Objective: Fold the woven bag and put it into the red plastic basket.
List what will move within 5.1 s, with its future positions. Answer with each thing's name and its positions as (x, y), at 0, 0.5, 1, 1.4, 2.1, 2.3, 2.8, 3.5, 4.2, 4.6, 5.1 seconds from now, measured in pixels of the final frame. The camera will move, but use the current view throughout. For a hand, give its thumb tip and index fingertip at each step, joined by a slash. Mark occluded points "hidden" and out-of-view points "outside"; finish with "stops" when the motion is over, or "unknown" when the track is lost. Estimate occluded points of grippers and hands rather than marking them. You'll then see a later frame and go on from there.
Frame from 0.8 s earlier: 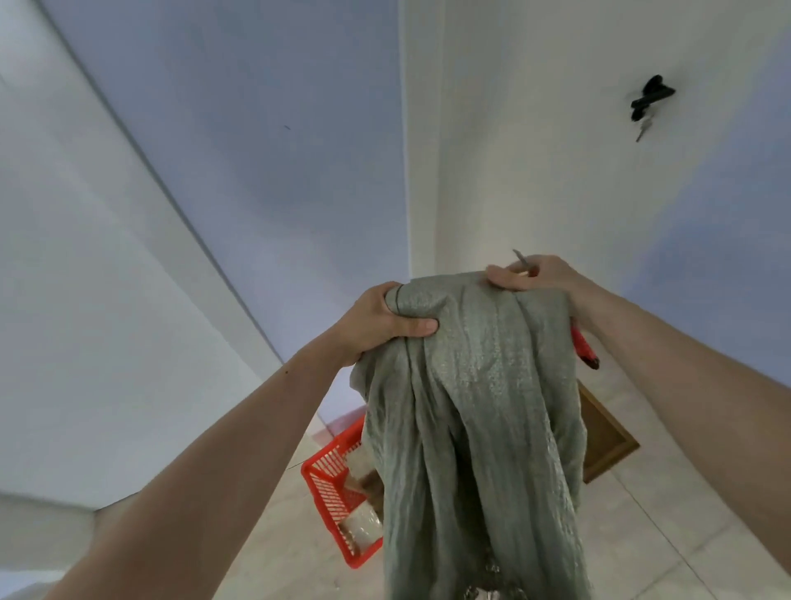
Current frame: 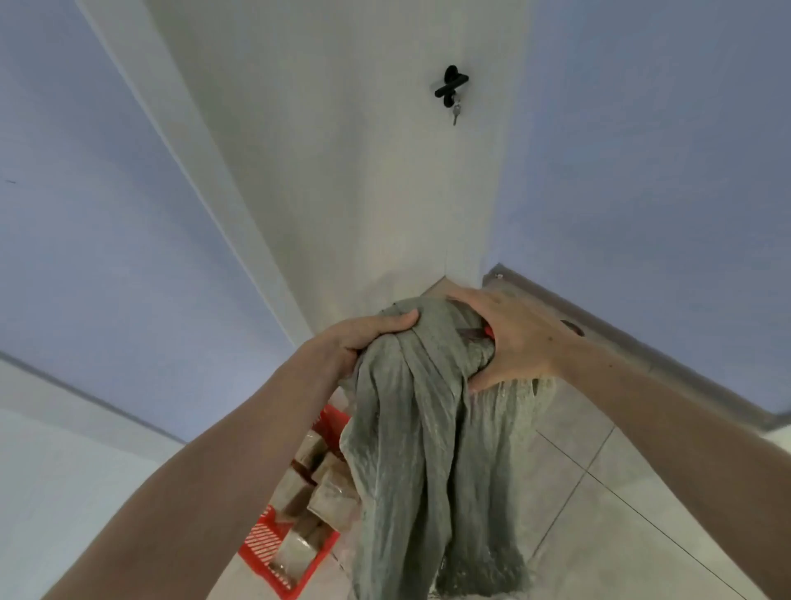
gray-green woven bag: (435, 445) (604, 441) (691, 417) (664, 391) outside outside outside outside (784, 259) (729, 302) (697, 350)
red utility knife: (494, 332) (667, 318) outside outside hidden hidden hidden outside outside outside (734, 379)
left hand: (430, 326)/(425, 344) (562, 288)/(566, 319) (683, 388)/(624, 256) (674, 334)/(634, 262) outside/(768, 261) outside/(781, 252) outside/(775, 254) outside/(782, 222) (769, 240)/(767, 252) (712, 285)/(711, 289) (679, 341)/(687, 338)
right hand: (462, 393)/(442, 290) (632, 366)/(629, 296) (709, 351)/(693, 335) (729, 274)/(730, 284) outside outside outside outside outside (785, 299)/(769, 330) (723, 351)/(725, 362)

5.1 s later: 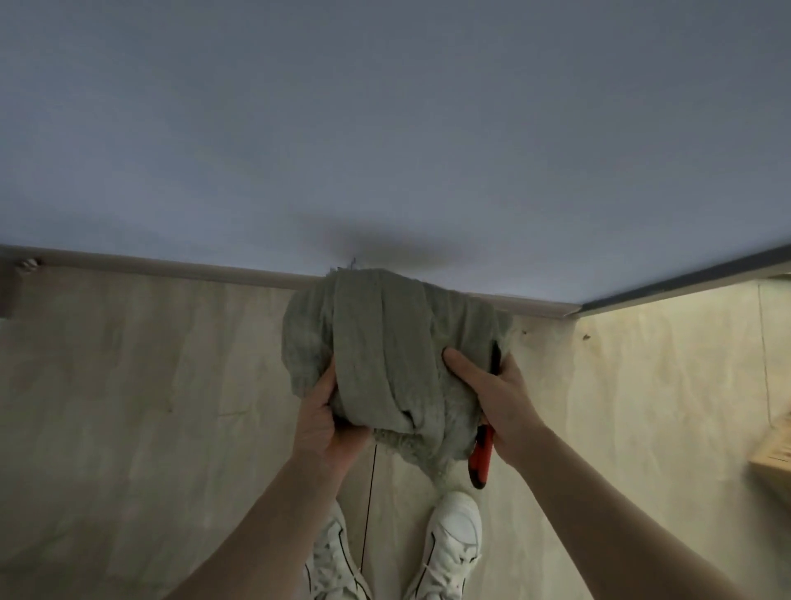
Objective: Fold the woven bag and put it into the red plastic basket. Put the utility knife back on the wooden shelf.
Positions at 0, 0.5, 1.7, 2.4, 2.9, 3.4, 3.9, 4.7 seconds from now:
gray-green woven bag: (395, 359) (407, 353) (412, 344) (398, 354) stops
red utility knife: (486, 427) (469, 402) (474, 423) (433, 374) (227, 379) outside outside outside
left hand: (347, 358)/(359, 345) (366, 365)/(347, 364) (407, 374)/(402, 335) (376, 343)/(374, 333) (206, 381)/(230, 416) outside outside outside
right hand: (442, 354)/(463, 340) (431, 349)/(461, 341) (450, 351)/(457, 345) (400, 294)/(406, 300) (209, 250)/(217, 296) outside outside unknown

